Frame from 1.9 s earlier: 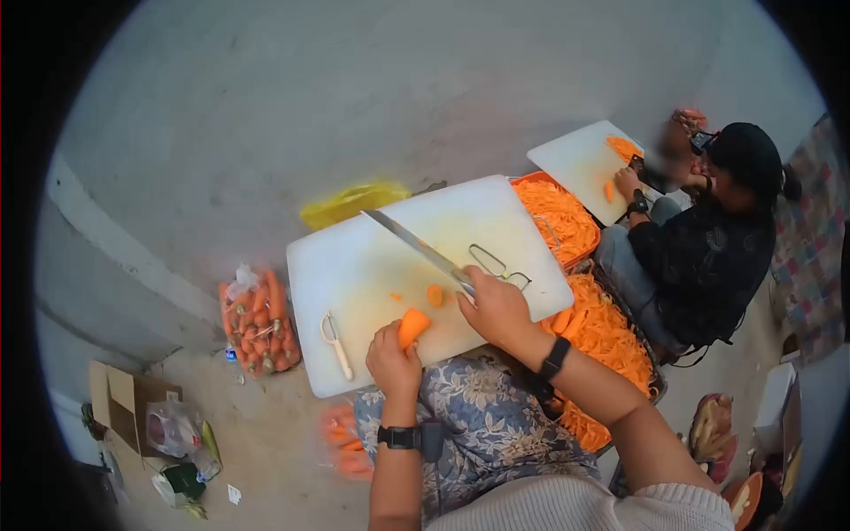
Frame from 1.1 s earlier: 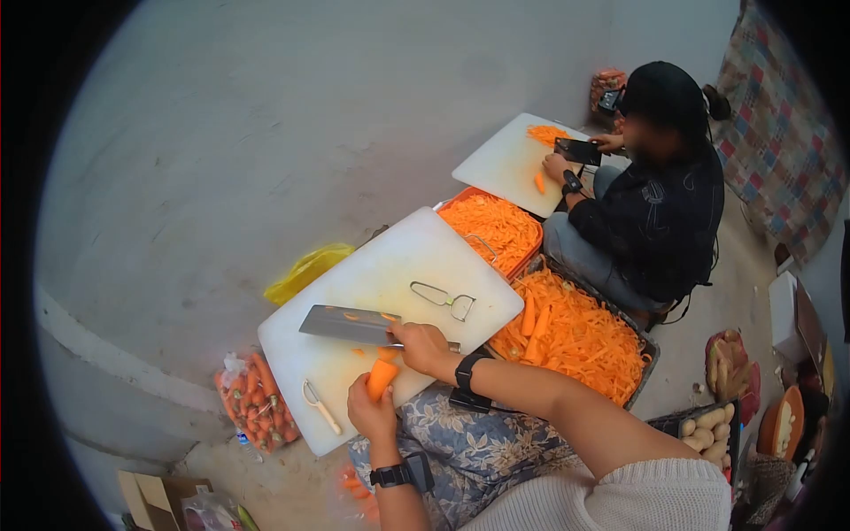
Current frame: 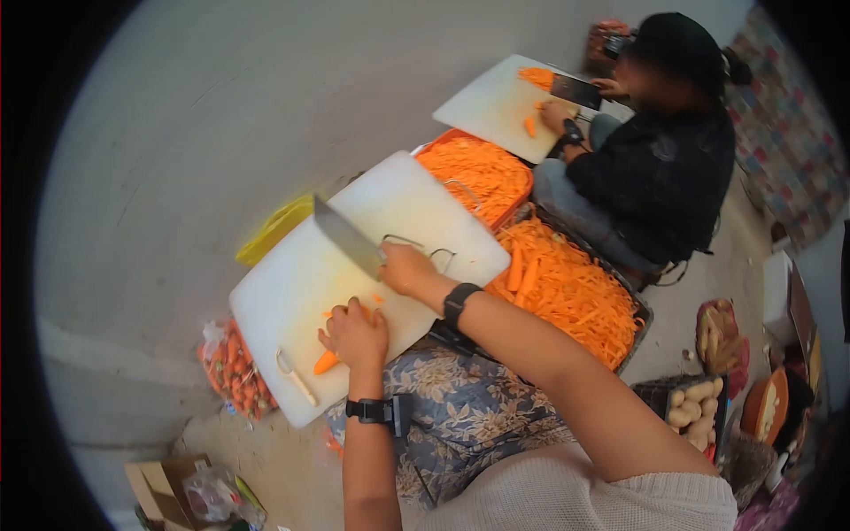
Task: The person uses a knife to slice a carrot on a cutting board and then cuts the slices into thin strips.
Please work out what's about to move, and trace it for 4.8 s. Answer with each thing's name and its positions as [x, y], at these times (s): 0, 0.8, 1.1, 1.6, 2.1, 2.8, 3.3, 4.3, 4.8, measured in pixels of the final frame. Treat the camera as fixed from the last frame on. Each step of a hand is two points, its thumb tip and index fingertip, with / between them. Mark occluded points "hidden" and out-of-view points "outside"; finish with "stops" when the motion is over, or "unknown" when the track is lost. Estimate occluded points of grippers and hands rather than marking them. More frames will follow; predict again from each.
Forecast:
steel cleaver: [349, 239] [365, 252] [365, 258] [357, 285] [326, 316] [369, 339] [352, 344] [356, 346] [336, 348]
round carrot end piece: [399, 326] [450, 336] hidden hidden hidden hidden hidden hidden hidden
left hand: [379, 315]/[353, 303] [456, 335]/[446, 331] [481, 349]/[478, 336] [362, 343]/[341, 330] [363, 345]/[352, 332] [368, 354]/[363, 339] [362, 345]/[355, 334] [367, 353]/[361, 340] [363, 343]/[355, 335]
right hand: [381, 267]/[384, 254] [409, 273]/[411, 261] [412, 278]/[421, 273] [415, 291]/[414, 283] [385, 311]/[382, 302] [423, 310]/[396, 300] [406, 313]/[379, 306] [404, 312]/[384, 304] [386, 317]/[377, 314]

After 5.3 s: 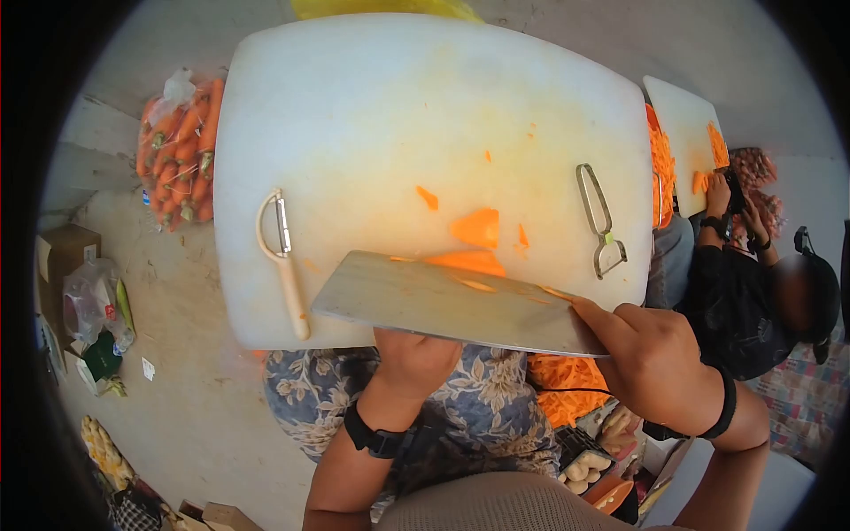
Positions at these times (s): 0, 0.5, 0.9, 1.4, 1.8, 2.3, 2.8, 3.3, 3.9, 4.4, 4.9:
steel cleaver: [449, 303] [461, 304] [436, 294] [407, 283] [437, 308] [439, 302] [391, 273] [426, 309] [446, 306] [434, 302] [393, 278]
right hand: [602, 345]/[584, 303] [606, 334]/[591, 299] [598, 330]/[566, 282] [561, 309]/[540, 277] [595, 344]/[574, 303] [590, 331]/[573, 295] [534, 296]/[529, 284] [588, 352]/[570, 306] [596, 341]/[583, 307] [591, 339]/[566, 300] [546, 309]/[522, 273]

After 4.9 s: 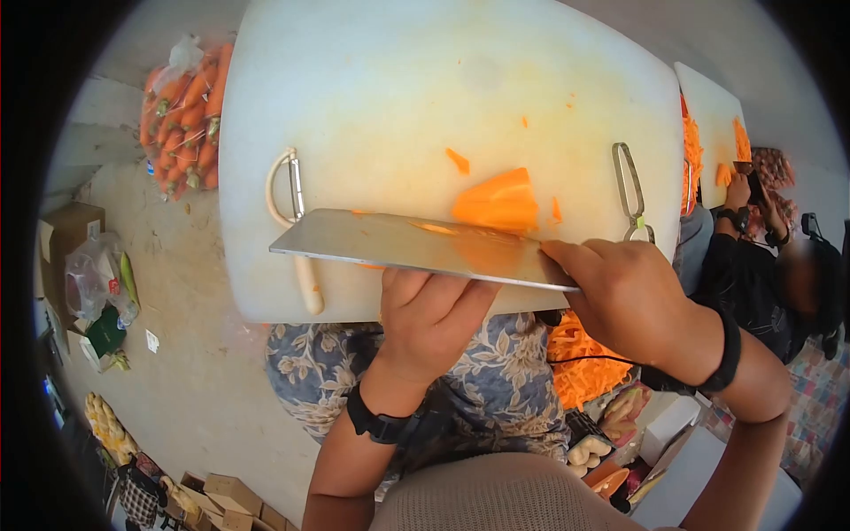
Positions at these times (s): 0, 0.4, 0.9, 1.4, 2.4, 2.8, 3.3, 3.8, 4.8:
steel cleaver: [417, 247] [452, 284] [467, 285] [445, 270] [449, 257] [467, 285] [485, 284] [476, 284] [452, 285]
left hand: [473, 281]/[492, 271] [463, 292]/[475, 275] [465, 294]/[474, 273] [449, 289]/[471, 270] [474, 286]/[496, 274] [461, 295]/[485, 278] [457, 296]/[482, 280] [461, 302]/[484, 286] [467, 303]/[487, 284]
right hand: [579, 289]/[557, 249] [615, 340]/[604, 290] [620, 326]/[614, 291] [607, 313]/[600, 290] [603, 319]/[595, 293] [619, 338]/[609, 305] [628, 328]/[622, 298] [629, 323]/[619, 296] [623, 345]/[602, 297]

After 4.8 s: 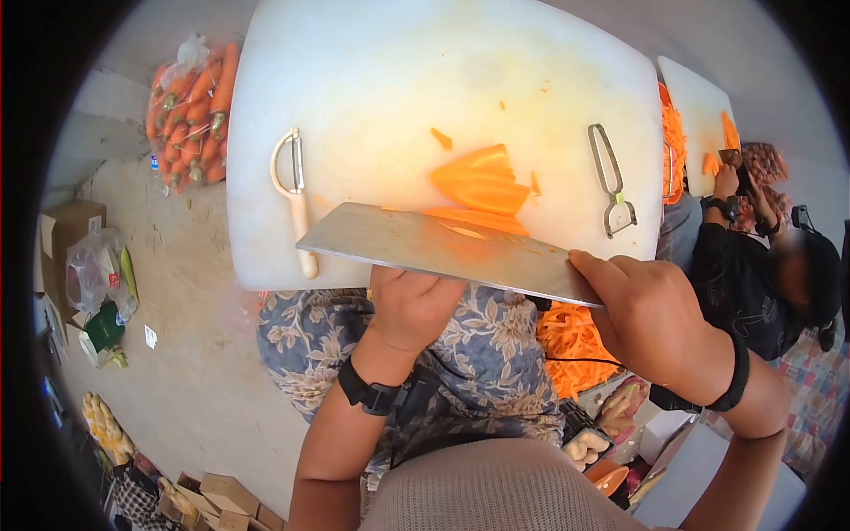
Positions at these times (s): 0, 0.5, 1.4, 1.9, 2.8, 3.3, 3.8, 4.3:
steel cleaver: [438, 251] [471, 257] [428, 231] [421, 230] [459, 250] [442, 248] [415, 208] [424, 238]
left hand: [453, 269]/[471, 249] [444, 268]/[463, 246] [462, 258]/[468, 241] [453, 262]/[465, 243] [438, 264]/[457, 247] [444, 272]/[456, 252] [450, 260]/[467, 242] [434, 258]/[450, 240]
right hand: [605, 306]/[581, 258] [616, 302]/[601, 266] [577, 264]/[570, 252] [581, 277]/[572, 254] [599, 301]/[595, 278] [603, 300]/[580, 265] [551, 255]/[547, 242] [571, 294]/[570, 285]

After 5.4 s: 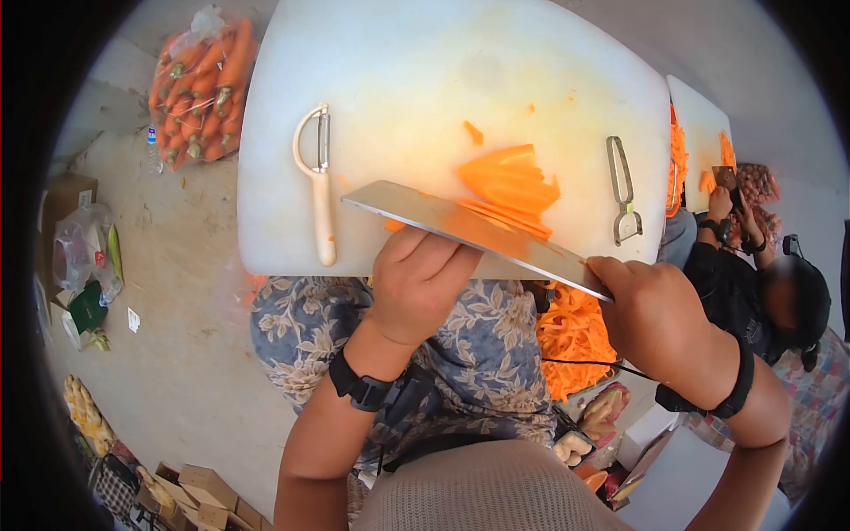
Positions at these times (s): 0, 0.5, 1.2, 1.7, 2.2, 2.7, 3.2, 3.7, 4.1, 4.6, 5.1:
steel cleaver: [467, 231] [442, 203] [446, 208] [457, 243] [479, 241] [457, 227] [430, 195] [438, 230] [466, 240] [464, 216] [432, 185]
left hand: [458, 256]/[478, 235] [465, 254]/[482, 232] [442, 247]/[465, 227] [437, 250]/[457, 232] [440, 248]/[459, 229] [448, 253]/[468, 231] [441, 248]/[467, 229] [451, 251]/[468, 233] [448, 254]/[464, 236] [461, 253]/[476, 233] [456, 249]/[478, 233]
right hand: [610, 298]/[606, 289] [563, 261]/[558, 248] [581, 282]/[582, 274] [598, 308]/[596, 291] [612, 305]/[611, 296] [594, 296]/[593, 283] [535, 255]/[538, 239] [569, 305]/[566, 283] [597, 315]/[596, 305] [588, 298]/[594, 288] [534, 253]/[542, 248]

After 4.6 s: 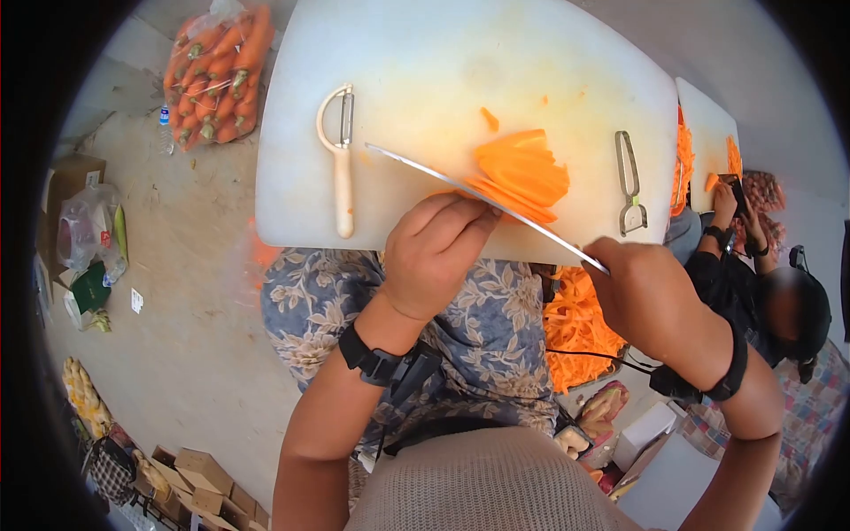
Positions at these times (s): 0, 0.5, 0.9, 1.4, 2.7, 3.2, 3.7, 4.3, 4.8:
steel cleaver: [478, 196] [448, 166] [457, 190] [491, 217] [464, 208] [492, 210] [447, 175] [454, 195] [464, 194]
peeled carrot: [462, 206] [467, 204] [457, 204] [455, 209] [445, 212] [448, 208] stops
left hand: [475, 229]/[490, 210] [470, 225]/[492, 210] [461, 224]/[477, 206] [459, 230]/[476, 212] [450, 230]/[465, 209] [452, 231]/[468, 209] stops
right hand: [595, 278]/[600, 269] [543, 235]/[551, 231] [575, 272]/[581, 266] [603, 296]/[605, 284] [577, 284]/[582, 270] [601, 289]/[600, 277] [541, 247]/[542, 236] [562, 271]/[572, 274] [565, 282]/[580, 277]

